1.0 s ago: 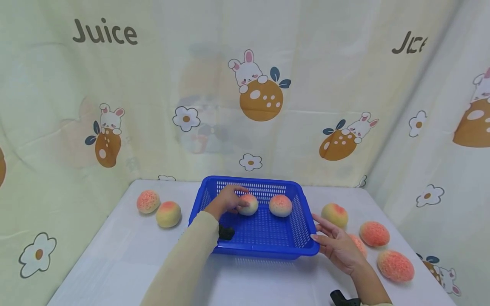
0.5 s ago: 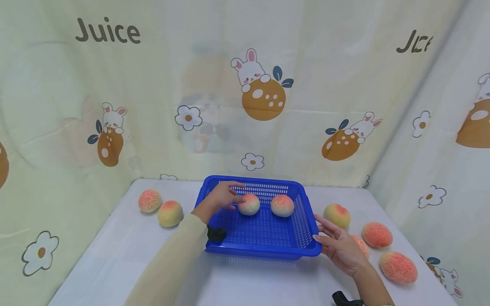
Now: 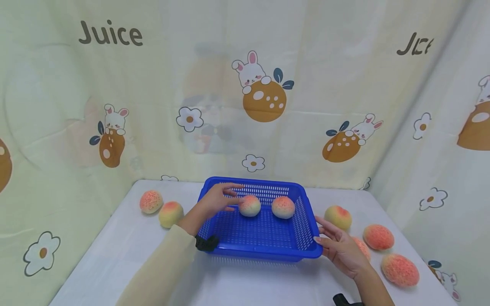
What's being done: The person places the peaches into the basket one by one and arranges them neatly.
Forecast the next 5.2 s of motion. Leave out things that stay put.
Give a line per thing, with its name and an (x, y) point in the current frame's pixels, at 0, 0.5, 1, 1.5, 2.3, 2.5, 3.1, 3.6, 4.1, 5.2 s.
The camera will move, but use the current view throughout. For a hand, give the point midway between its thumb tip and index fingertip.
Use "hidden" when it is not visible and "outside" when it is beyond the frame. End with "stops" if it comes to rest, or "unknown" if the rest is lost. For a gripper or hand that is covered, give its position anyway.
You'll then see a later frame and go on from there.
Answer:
left hand: (251, 192) (245, 198) (230, 203) (209, 202) (186, 198) (183, 199) (182, 203) (184, 206) (185, 206) (187, 203)

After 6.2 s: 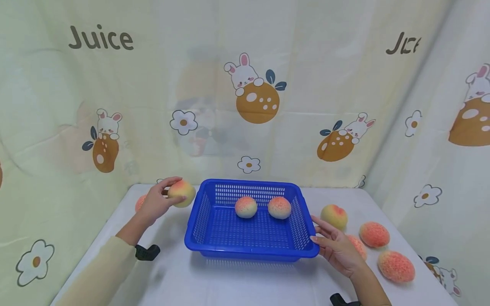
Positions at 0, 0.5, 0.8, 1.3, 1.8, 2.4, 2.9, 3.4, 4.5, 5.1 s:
yellow peach with red blush: (181, 194) (193, 191) (199, 189) (209, 188) (214, 191) (221, 197) (222, 198) (220, 200) (220, 203) (220, 207)
left hand: (194, 186) (206, 184) (211, 183) (221, 183) (226, 187) (233, 193) (235, 195) (234, 198) (234, 204) (233, 205)

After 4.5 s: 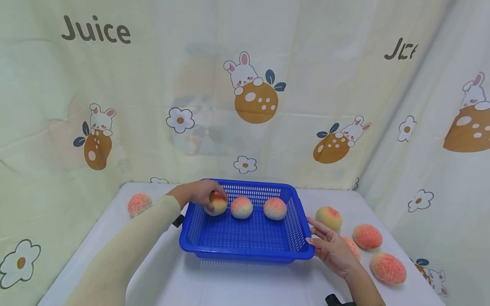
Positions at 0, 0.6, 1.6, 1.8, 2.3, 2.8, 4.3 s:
left hand: (230, 204) (229, 205) (217, 201) (213, 201) (199, 201) (181, 199) (154, 197)

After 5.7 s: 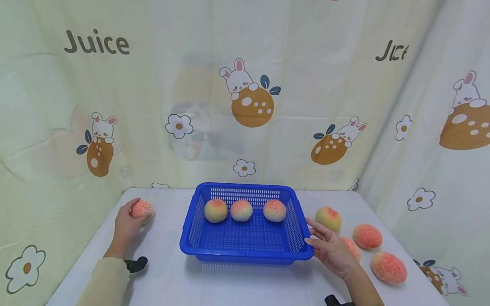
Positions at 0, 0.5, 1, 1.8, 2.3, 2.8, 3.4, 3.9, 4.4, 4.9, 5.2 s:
pink speckled peach: (142, 211) (145, 214) (149, 218) (155, 222) (158, 220) (167, 220) (188, 218) (204, 216) (224, 216) (238, 216) (245, 217)
left hand: (155, 205) (159, 208) (163, 212) (169, 214) (170, 212) (180, 210) (201, 210) (217, 209) (237, 209) (250, 208) (257, 208)

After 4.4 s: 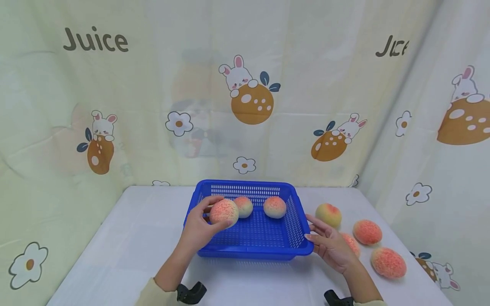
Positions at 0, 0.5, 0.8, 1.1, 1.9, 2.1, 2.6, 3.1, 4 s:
pink speckled peach: (224, 213) (238, 213) (245, 213) (252, 215) (272, 219) (274, 220) (279, 221) (280, 222) (279, 226)
left hand: (237, 206) (250, 205) (258, 205) (264, 207) (283, 212) (285, 212) (290, 213) (289, 214) (287, 216)

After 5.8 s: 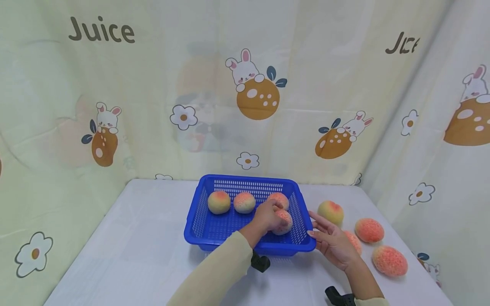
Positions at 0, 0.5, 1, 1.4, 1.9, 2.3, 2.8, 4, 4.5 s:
left hand: (292, 213) (291, 212) (284, 212) (274, 213) (252, 210) (238, 208) (209, 201) (198, 205) (202, 208)
right hand: (314, 218) (315, 218) (314, 218) (314, 218) (314, 219) (314, 219) (314, 219) (315, 218) (326, 218)

